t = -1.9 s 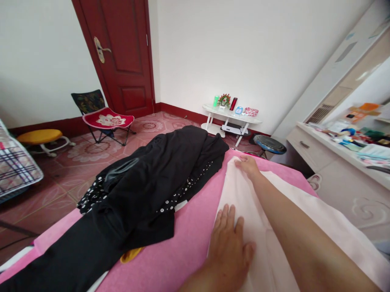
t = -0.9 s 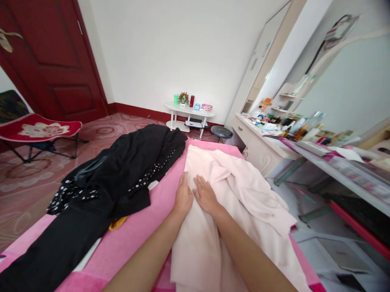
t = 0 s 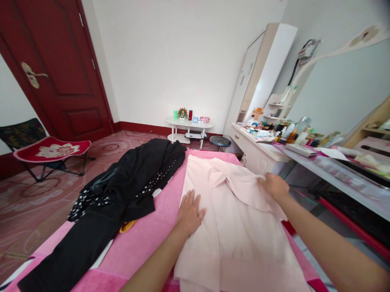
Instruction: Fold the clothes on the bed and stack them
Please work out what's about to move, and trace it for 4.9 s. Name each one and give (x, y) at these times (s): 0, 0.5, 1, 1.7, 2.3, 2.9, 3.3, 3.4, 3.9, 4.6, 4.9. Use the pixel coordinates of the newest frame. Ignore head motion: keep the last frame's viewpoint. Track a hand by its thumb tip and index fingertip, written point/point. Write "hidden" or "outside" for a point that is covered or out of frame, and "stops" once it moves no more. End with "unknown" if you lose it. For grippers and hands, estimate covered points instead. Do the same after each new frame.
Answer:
pale pink sweatshirt: (235, 215) (229, 215) (226, 208) (226, 211) (227, 211) (231, 206) (223, 206) (222, 206) (227, 217) (228, 217) (223, 216)
left hand: (204, 210)/(200, 196) (203, 208)/(199, 195) (187, 195)/(188, 187) (188, 197)/(190, 191) (188, 197)/(191, 193) (203, 187)/(197, 177) unknown
right hand: (258, 179)/(264, 181) (231, 149)/(235, 146) (202, 214)/(199, 210) (232, 254)/(207, 237) (214, 249)/(206, 245) (208, 215)/(203, 213) (219, 185)/(220, 185) (221, 185)/(220, 188) (228, 198)/(225, 195) (288, 196)/(290, 201) (272, 154)/(270, 150)

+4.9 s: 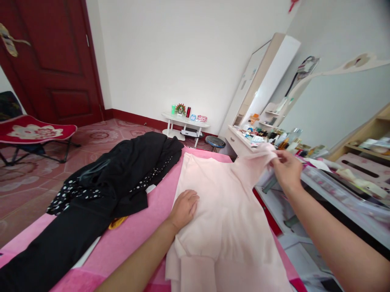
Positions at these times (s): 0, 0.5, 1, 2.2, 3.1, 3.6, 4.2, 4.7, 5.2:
pale pink sweatshirt: (219, 217) (214, 219) (213, 217) (206, 217) (197, 203) (199, 203) (199, 211) (206, 215) (207, 215)
left hand: (196, 203)/(201, 199) (194, 206)/(200, 194) (188, 184)/(193, 184) (209, 200)/(209, 188) (197, 162)/(198, 161) (194, 158)/(194, 156) (206, 190)/(207, 182) (206, 211)/(204, 195) (205, 212)/(203, 196)
right hand: (272, 160)/(270, 156) (257, 238)/(256, 223) (263, 248)/(257, 239) (211, 263)/(209, 261) (208, 194)/(207, 184) (208, 193)/(208, 184) (210, 194)/(209, 185) (225, 228)/(219, 217) (248, 270)/(239, 267)

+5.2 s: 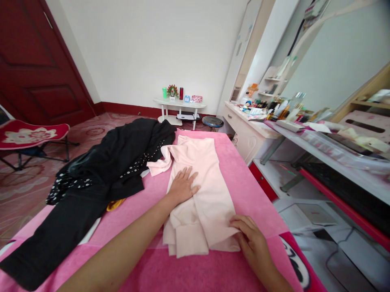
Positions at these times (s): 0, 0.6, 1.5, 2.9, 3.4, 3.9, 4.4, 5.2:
pale pink sweatshirt: (200, 189) (199, 190) (195, 188) (199, 191) (197, 190) (199, 186) (199, 181) (195, 192)
right hand: (238, 231)/(230, 229) (209, 181)/(209, 178) (202, 180)/(201, 174) (209, 185)/(208, 188) (217, 208)/(213, 202) (215, 176)/(215, 171) (201, 161)/(203, 154) (228, 229)/(213, 220)

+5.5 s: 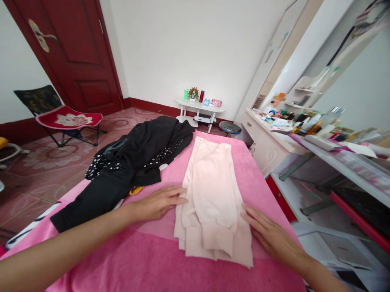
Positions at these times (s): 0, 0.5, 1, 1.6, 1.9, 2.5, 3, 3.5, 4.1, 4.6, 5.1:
pale pink sweatshirt: (212, 196) (214, 195) (218, 192) (213, 172) stops
left hand: (175, 206)/(190, 204) (189, 207)/(194, 211) (192, 184)/(193, 190) (215, 175)/(213, 163) (213, 173)/(203, 156) (214, 173)/(201, 156) (212, 172)/(201, 158) (205, 177)/(198, 166) stops
right hand: (255, 231)/(241, 216) (240, 223)/(230, 218) (250, 183)/(241, 181) (219, 172)/(220, 165) (225, 165)/(227, 161) (224, 151)/(224, 154) (216, 161)/(222, 151) (224, 176)/(228, 170) (230, 183)/(232, 178) stops

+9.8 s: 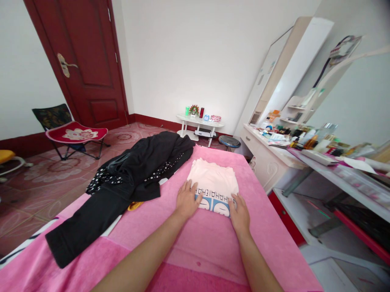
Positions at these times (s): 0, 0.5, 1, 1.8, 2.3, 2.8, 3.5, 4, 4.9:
pale pink sweatshirt: (213, 186) (213, 186) (213, 186) (213, 186) (213, 186) (213, 186) (213, 186) (212, 188) (213, 197)
right hand: (231, 199)/(231, 195) (231, 200)/(231, 195) (231, 200)/(232, 195) (231, 199)/(231, 195) (231, 199)/(231, 195) (231, 200)/(231, 195) (231, 199)/(233, 192) (234, 198)/(239, 194) (207, 216)/(218, 196)

